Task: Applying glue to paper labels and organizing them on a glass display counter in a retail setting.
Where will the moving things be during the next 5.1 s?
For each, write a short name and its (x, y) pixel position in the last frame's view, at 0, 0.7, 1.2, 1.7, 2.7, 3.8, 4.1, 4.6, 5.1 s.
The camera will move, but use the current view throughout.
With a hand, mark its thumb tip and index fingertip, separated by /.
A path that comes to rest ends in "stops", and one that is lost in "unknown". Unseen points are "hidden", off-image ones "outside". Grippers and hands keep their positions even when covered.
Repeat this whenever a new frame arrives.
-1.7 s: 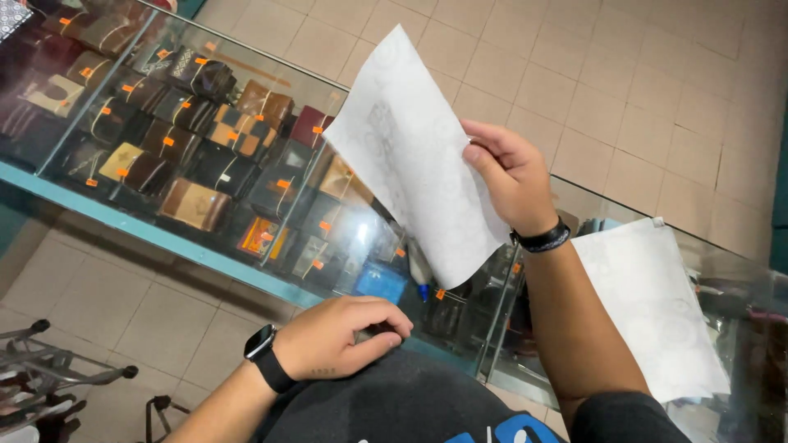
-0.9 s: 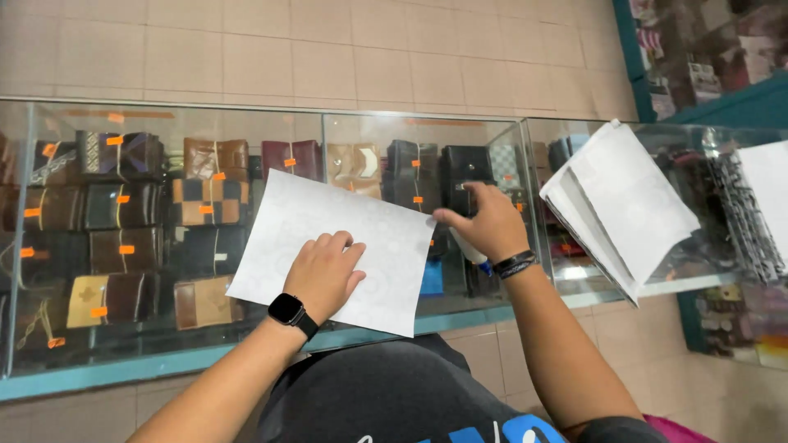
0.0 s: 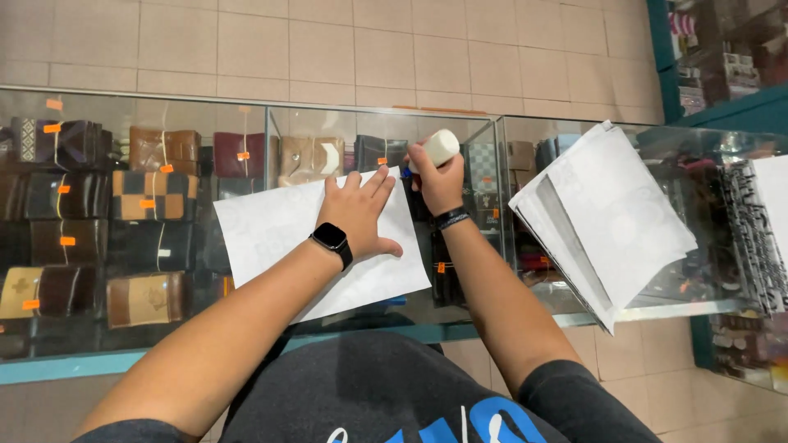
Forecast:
white paper sheet with black circle pattern on one side: (320, 246) (320, 246) (320, 246) (322, 245) (312, 249) (309, 247) (309, 247) (312, 246) (308, 222)
white glue bottle with blue cap: (433, 153) (423, 168) (440, 227) (481, 263) (364, 111) (405, 219) (422, 257) (460, 272) (456, 268)
left hand: (405, 252)/(389, 179) (403, 259)/(380, 192) (401, 260)/(377, 198) (379, 256)/(382, 241) (364, 216)/(337, 157) (361, 238)/(334, 161) (362, 238)/(335, 160) (274, 286)/(294, 267) (272, 289)/(269, 286)
right hand: (411, 145)/(418, 148) (393, 166)/(409, 169) (412, 223)/(422, 225) (477, 251)/(469, 255) (339, 105)/(353, 111) (381, 217)/(391, 218) (397, 256)/(406, 252) (456, 251)/(447, 268) (446, 231)/(464, 239)

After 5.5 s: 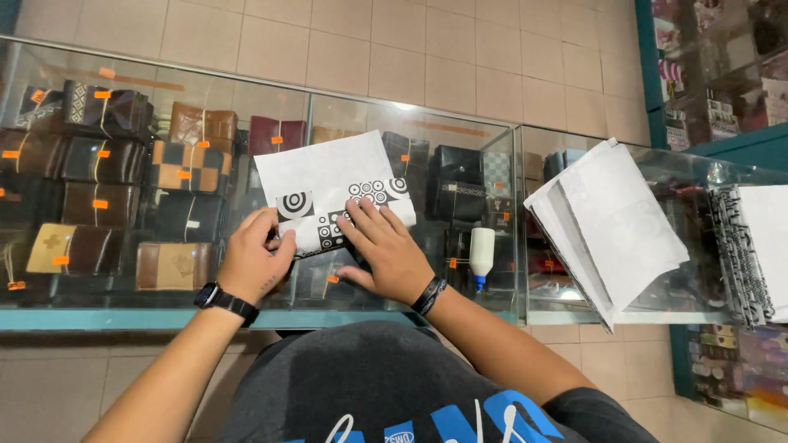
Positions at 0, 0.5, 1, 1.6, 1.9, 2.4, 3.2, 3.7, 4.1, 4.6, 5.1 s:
white paper sheet with black circle pattern on one side: (335, 194) (331, 195) (328, 191) (324, 198) (337, 198) (334, 207) (358, 249) (341, 218) stops
left hand: (286, 232)/(278, 237) (317, 236)/(304, 193) (340, 249)/(329, 195) (289, 269)/(292, 203) (325, 250)/(338, 217) (357, 273)/(354, 254) (343, 274)/(367, 268) (347, 265)/(342, 197) (335, 273)/(340, 195) (334, 276)/(340, 194) (336, 273)/(348, 212)
right hand: (336, 272)/(337, 219) (335, 289)/(331, 229) (336, 291)/(328, 230) (356, 284)/(389, 225) (350, 282)/(385, 234) (407, 273)/(394, 280) (395, 322)/(385, 321) (393, 203)/(388, 178) (343, 218)/(355, 171) (333, 226)/(346, 178) (338, 224)/(348, 180)

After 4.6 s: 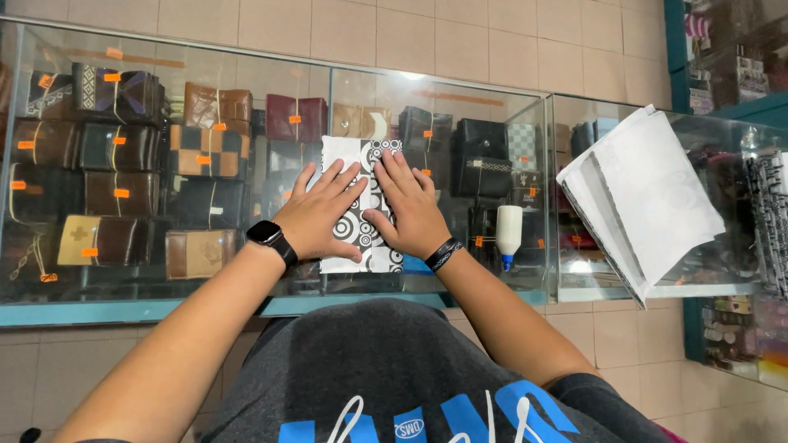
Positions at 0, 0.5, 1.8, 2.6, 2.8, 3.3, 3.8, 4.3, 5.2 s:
white paper sheet with black circle pattern on one side: (362, 206) (362, 207) (362, 207) (362, 205) (361, 206) (350, 209) (350, 211) (225, 202) hidden
left hand: (366, 264)/(368, 180) (368, 262)/(377, 198) (382, 265)/(377, 195) (380, 271)/(376, 193) (380, 273)/(377, 181) (372, 274)/(354, 175) (372, 265)/(354, 180) (256, 247)/(229, 172) unknown
right hand: (363, 213)/(374, 163) (367, 211)/(376, 164) (383, 265)/(376, 226) (397, 175)/(416, 137) (396, 136)/(417, 103) (370, 277)/(357, 233) (364, 181)/(361, 137) (372, 253)/(375, 198) (486, 190)/(492, 167)

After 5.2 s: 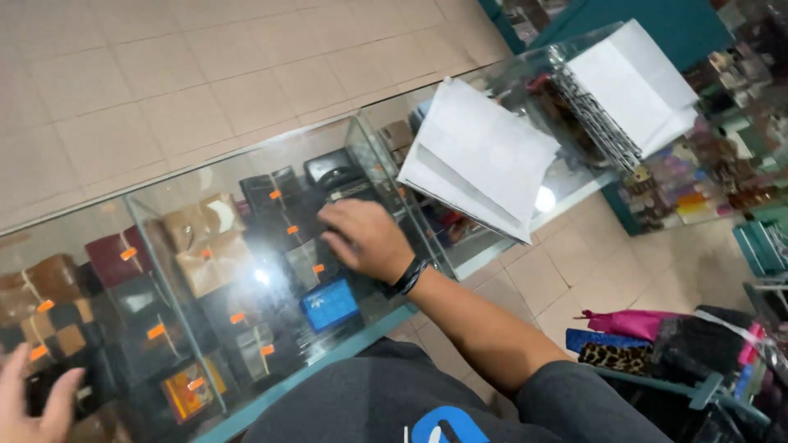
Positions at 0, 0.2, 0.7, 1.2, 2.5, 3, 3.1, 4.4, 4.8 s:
white glue bottle with blue cap: (381, 251) (381, 251) (381, 251) (381, 251) (310, 158) (333, 185) (343, 198) (312, 169) (264, 158)
white paper sheet with black circle pattern on one side: (490, 150) (492, 152) (367, 179) (262, 278) (270, 290) (270, 290) (270, 290) (275, 295) (275, 295)
right hand: (328, 236)/(322, 214) (444, 180)/(453, 168) (331, 219)/(339, 226) (323, 301)/(327, 287) (288, 170)/(301, 160) (313, 196)/(326, 188) (322, 208)/(335, 199) (292, 167)/(303, 172) (240, 164)/(260, 160)

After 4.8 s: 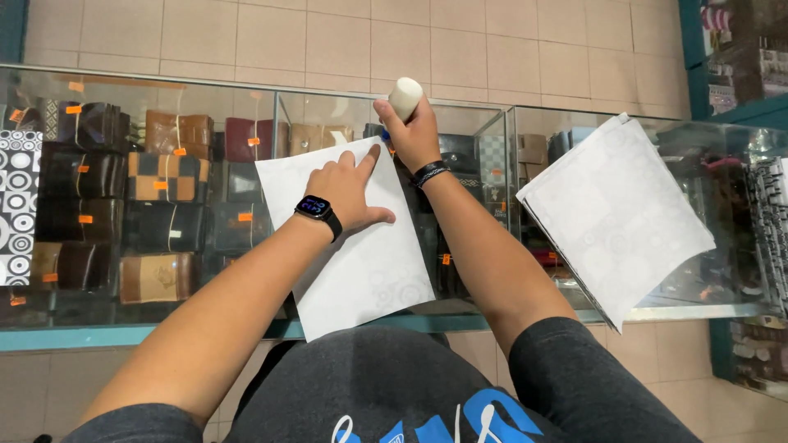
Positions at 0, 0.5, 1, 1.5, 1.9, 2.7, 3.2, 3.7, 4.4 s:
white glue bottle with blue cap: (401, 103) (417, 158) (448, 237) (478, 263) (450, 244) stops
white paper sheet with black circle pattern on one side: (347, 234) (347, 234) (347, 234) (341, 233) (341, 220) (334, 206) (333, 202) (334, 200) (318, 222)
left hand: (395, 216)/(376, 149) (393, 225)/(372, 144) (394, 228)/(371, 146) (307, 276)/(343, 258) (310, 293)/(308, 290) (292, 246)/(280, 215) (337, 257)/(343, 221) (338, 265)/(345, 218) (333, 270)/(340, 242)
right hand: (377, 99)/(395, 104) (393, 157)/(411, 158) (424, 234)/(435, 229) (468, 246)/(462, 263) (459, 220)/(482, 218) (335, 307)/(336, 244) (338, 310)/(337, 245) (349, 307)/(371, 242) (327, 303)/(367, 268)

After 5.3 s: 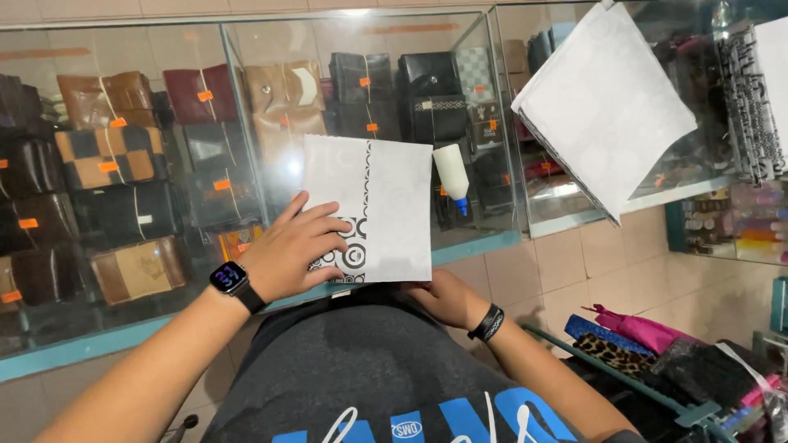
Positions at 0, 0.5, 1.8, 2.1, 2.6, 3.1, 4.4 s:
white paper sheet with black circle pattern on one side: (367, 212) (297, 185) (278, 180) (277, 181) (279, 180) (280, 180) (294, 192)
left hand: (344, 277)/(339, 253) (319, 253)/(300, 233) (313, 230)/(296, 207) (318, 236)/(300, 213) (320, 236)/(308, 223) (319, 238)/(305, 228) (270, 245)/(263, 205)
right hand: (408, 284)/(397, 278) (356, 171)/(345, 157) (295, 188)/(282, 144) (295, 190)/(281, 147) (326, 223)/(323, 166) (321, 157)/(339, 100) (321, 207)/(339, 134)

